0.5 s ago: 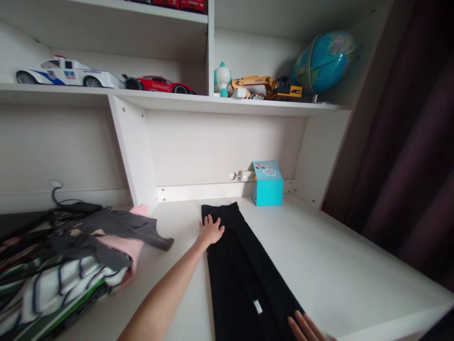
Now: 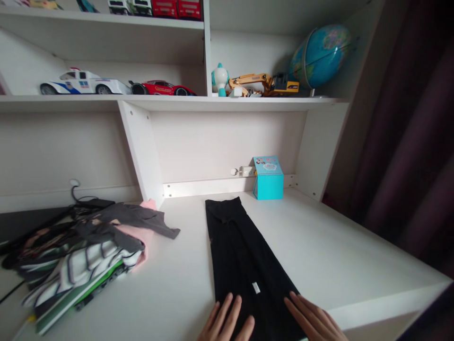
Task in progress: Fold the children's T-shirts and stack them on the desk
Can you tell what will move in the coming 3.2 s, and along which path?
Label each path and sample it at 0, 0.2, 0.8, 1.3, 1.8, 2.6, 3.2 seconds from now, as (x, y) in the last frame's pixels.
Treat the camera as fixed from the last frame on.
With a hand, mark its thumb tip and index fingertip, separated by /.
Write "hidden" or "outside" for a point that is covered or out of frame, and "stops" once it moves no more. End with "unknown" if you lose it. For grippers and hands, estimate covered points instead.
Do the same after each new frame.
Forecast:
black T-shirt with colorful print: (243, 265) (242, 261) (240, 251) (240, 251) (240, 198) (233, 246) (244, 241)

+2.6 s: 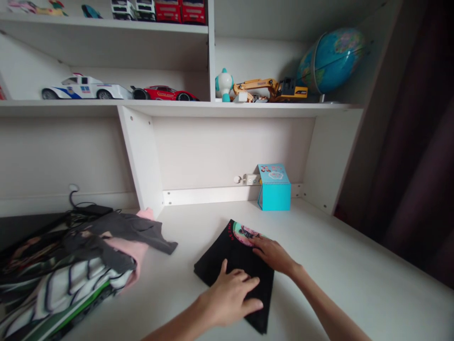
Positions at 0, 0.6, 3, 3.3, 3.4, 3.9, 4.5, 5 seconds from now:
black T-shirt with colorful print: (236, 265) (247, 258) (370, 274) stops
dark gray T-shirt with picture panels: (113, 235) (113, 235) (113, 235) (103, 237) (107, 236) (116, 242) (239, 279) (249, 288)
left hand: (264, 307)/(264, 283) (225, 257)/(228, 247) (224, 264)/(227, 254) (161, 231)/(164, 229) (153, 238)/(156, 234) (192, 208)/(200, 199) outside (226, 321)/(246, 305)
right hand: (255, 250)/(249, 241) (242, 307)/(250, 280) (308, 278)/(304, 267) (282, 292)/(280, 276) (282, 292)/(280, 275) (282, 291)/(279, 273) (295, 288)/(294, 257) (303, 295)/(286, 285)

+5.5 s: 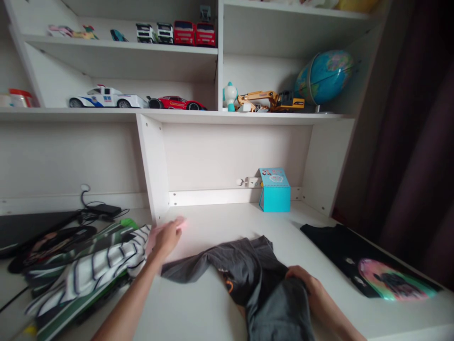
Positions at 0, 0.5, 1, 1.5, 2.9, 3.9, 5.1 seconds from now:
dark gray T-shirt with picture panels: (255, 279) (251, 282) (243, 279) (236, 261) (252, 240) (250, 260) (247, 269)
pink T-shirt with lettering: (157, 239) (118, 244) (109, 247) stops
left hand: (175, 228)/(178, 224) (122, 220)/(113, 211) (249, 269)/(248, 247) (212, 234)/(224, 230) (254, 170)/(257, 172) (210, 190)/(209, 179) unknown
right hand: (299, 291)/(288, 283) (287, 277)/(282, 275) (269, 245)/(259, 240) (263, 259)/(258, 245) (259, 172)/(267, 181) (282, 186)/(282, 178) (250, 228)/(254, 222)

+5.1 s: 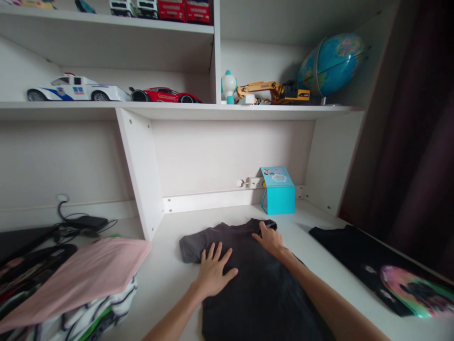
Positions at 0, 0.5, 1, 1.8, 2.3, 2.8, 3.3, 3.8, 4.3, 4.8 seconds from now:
dark gray T-shirt with picture panels: (255, 282) (259, 279) (251, 281) (255, 273) (254, 277) (253, 282) (251, 275) (253, 279) (250, 275) (251, 281)
right hand: (256, 236)/(260, 228) (290, 215)/(286, 214) (254, 262)/(255, 244) (262, 323)/(254, 291) unknown

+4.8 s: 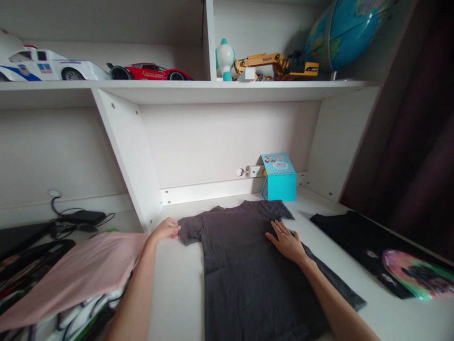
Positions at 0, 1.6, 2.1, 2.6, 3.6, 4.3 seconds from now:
dark gray T-shirt with picture panels: (252, 270) (279, 271) (282, 265) (262, 273) (257, 293) (249, 286)
left hand: (182, 226)/(178, 223) (219, 197)/(220, 200) (236, 210)/(234, 204) (227, 229)/(226, 223) (215, 223)/(213, 215) (221, 230)/(219, 222)
right hand: (269, 234)/(272, 222) (300, 320)/(295, 324) outside/(264, 312) (273, 322)/(257, 295) (231, 227)/(227, 216) unknown

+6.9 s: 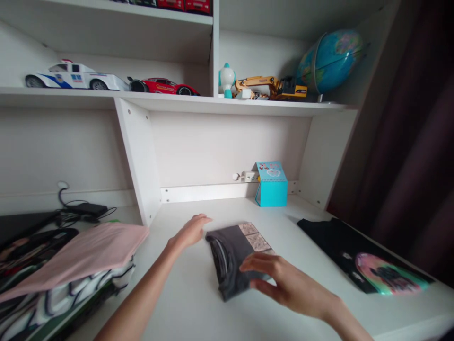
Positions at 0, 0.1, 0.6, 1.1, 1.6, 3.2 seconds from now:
dark gray T-shirt with picture panels: (238, 256) (241, 259) (244, 268) (246, 270) (291, 256) (341, 243)
left hand: (205, 228)/(217, 219) (217, 244)/(228, 236) (220, 256)/(220, 256) (221, 272)/(221, 255) (273, 261)/(275, 246) (241, 270)/(248, 269)
right hand: (255, 278)/(241, 266) (260, 264)/(246, 258) (270, 267)/(267, 265) (273, 267)/(269, 259) (319, 254)/(305, 243) (285, 236)/(286, 237)

